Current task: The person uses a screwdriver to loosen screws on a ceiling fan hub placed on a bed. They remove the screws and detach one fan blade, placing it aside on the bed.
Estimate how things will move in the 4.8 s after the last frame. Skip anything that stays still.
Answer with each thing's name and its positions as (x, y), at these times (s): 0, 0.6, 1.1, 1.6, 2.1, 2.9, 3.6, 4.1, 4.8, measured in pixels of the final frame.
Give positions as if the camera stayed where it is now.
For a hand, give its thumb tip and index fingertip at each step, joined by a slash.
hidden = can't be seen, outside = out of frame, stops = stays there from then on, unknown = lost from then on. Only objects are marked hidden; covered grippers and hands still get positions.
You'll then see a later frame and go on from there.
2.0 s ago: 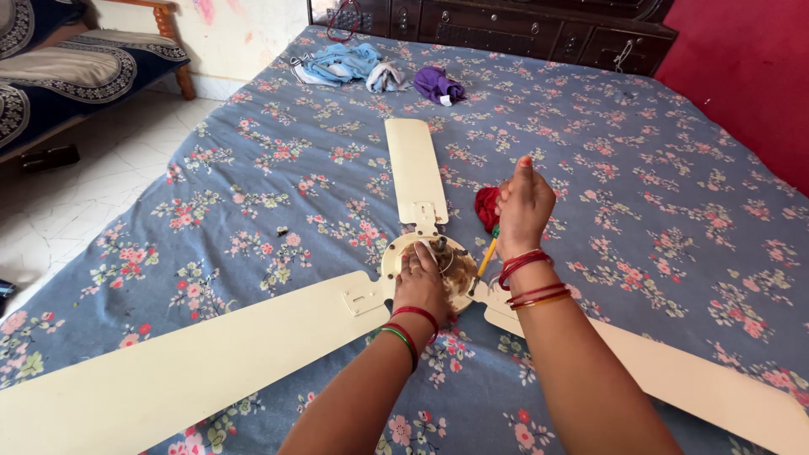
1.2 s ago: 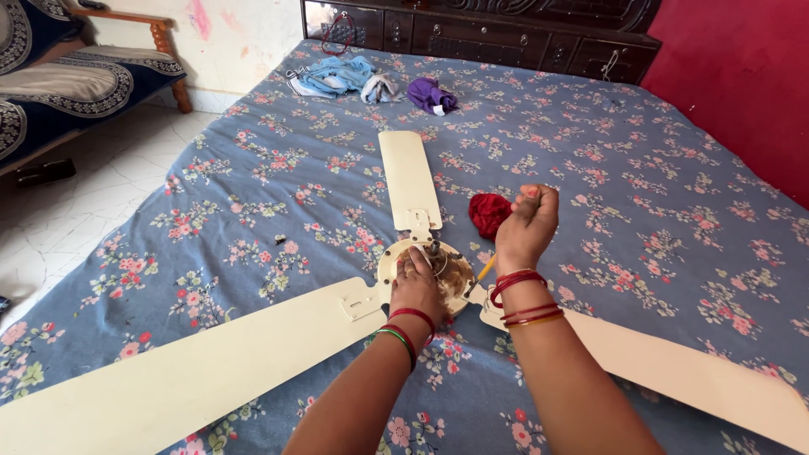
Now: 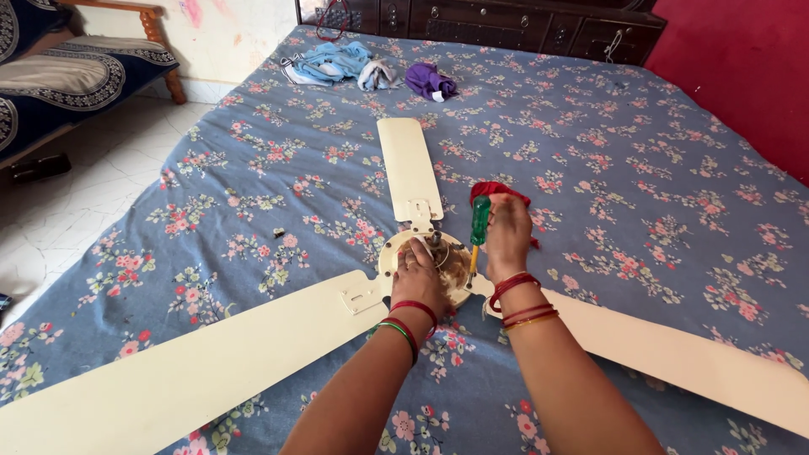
screwdriver with green handle and yellow shaft: (477, 240) (475, 234) (499, 235) (491, 232) (514, 236) (501, 230) (507, 235) (506, 232) (497, 235)
right hand: (504, 197)/(490, 204) (456, 205)/(489, 188) (515, 180)/(517, 176) (509, 158)/(511, 195) (555, 174)/(545, 179) (525, 159)/(518, 194) (530, 175)/(523, 196) (527, 166)/(517, 194) (512, 172)/(515, 192)

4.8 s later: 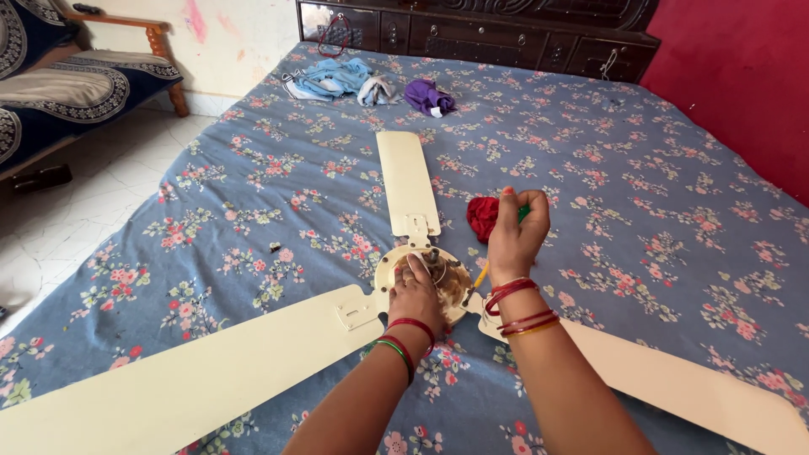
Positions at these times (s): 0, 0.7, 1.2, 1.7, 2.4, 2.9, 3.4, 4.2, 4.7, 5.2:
right hand: (509, 190)/(512, 211) (533, 196)/(524, 203) (512, 179)/(507, 213) (538, 203)/(533, 195) (481, 185)/(492, 207) (518, 214)/(525, 191) (507, 178)/(501, 210) (526, 192)/(519, 205) (512, 177)/(503, 211) (516, 200)/(518, 193)

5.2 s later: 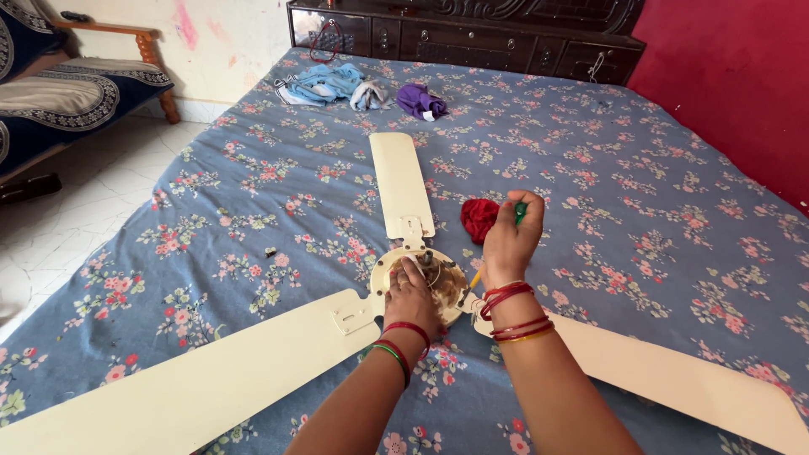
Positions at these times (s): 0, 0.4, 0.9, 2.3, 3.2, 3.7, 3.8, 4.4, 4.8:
screwdriver with green handle and yellow shaft: (490, 255) (482, 250) (495, 254) (494, 249) (488, 248) (480, 245) (475, 244) (486, 249) (486, 243)
right hand: (509, 204)/(510, 196) (498, 172)/(496, 212) (513, 201)/(517, 198) (518, 180)/(510, 203) (504, 201)/(497, 191) (486, 179)/(488, 208) (477, 179)/(478, 204) (500, 185)/(495, 192) (504, 168)/(503, 206)

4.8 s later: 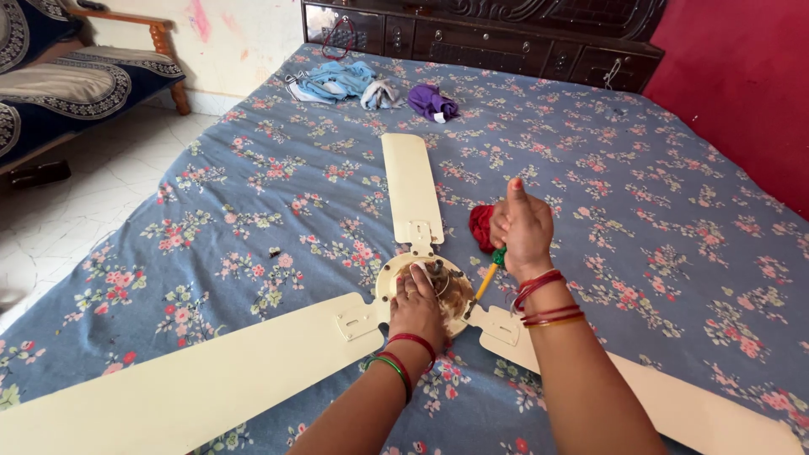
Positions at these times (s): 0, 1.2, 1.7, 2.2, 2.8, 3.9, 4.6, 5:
screwdriver with green handle and yellow shaft: (498, 258) (482, 262) (491, 264) (488, 261) (500, 266) (507, 264) (497, 265) (505, 266)
right hand: (520, 180)/(517, 220) (494, 190)/(497, 229) (515, 206)/(502, 200) (505, 186)/(507, 226) (519, 199)/(516, 216) (531, 210)/(530, 207) (527, 193)/(516, 233) (537, 206)/(523, 211)

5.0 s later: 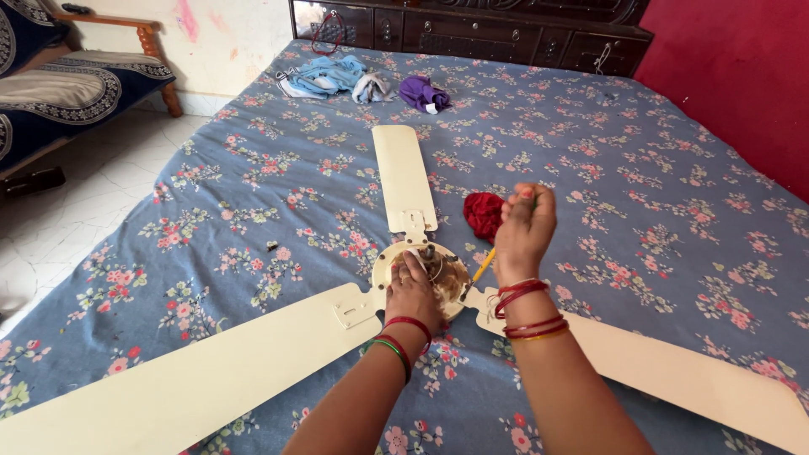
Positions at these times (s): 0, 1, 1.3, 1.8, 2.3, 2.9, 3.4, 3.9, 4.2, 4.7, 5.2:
screwdriver with green handle and yellow shaft: (498, 245) (489, 243) (487, 242) (488, 236) (491, 240) (487, 240) (494, 242) (510, 226) (519, 219) (516, 251) (494, 330)
right hand: (527, 184)/(515, 190) (511, 184)/(496, 186) (506, 180)/(492, 184) (509, 156)/(510, 198) (513, 186)/(508, 183) (503, 170)/(499, 201) (509, 185)/(514, 194) (511, 187)/(511, 206) (507, 171)/(514, 188) (501, 200)/(503, 222) (470, 341)/(476, 324)

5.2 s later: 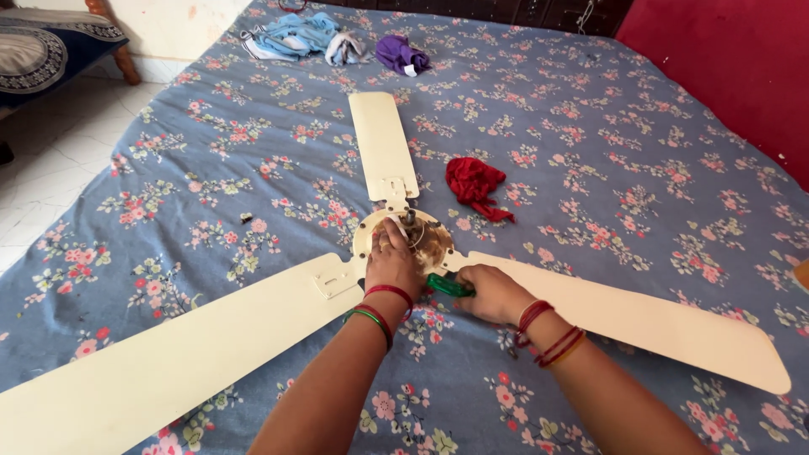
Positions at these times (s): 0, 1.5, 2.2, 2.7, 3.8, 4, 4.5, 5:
screwdriver with green handle and yellow shaft: (478, 294) (398, 288) (398, 288) (398, 288) (398, 288) (471, 313) (481, 287) (488, 183)
small dark metal screw: (444, 265) (404, 237) hidden hidden hidden hidden hidden hidden
left hand: (424, 283)/(382, 223) (401, 237)/(397, 235) (267, 220)/(254, 219) (257, 222)/(252, 223) (428, 293)/(421, 262) (424, 307)/(415, 267) (412, 299)/(412, 262) (425, 267)/(365, 203)
right hand: (454, 306)/(460, 290) (411, 238)/(408, 223) (329, 232)/(323, 206) (322, 238)/(319, 218) (492, 301)/(492, 301) (474, 305)/(472, 295) (465, 285)/(464, 268) (513, 118)/(502, 148)

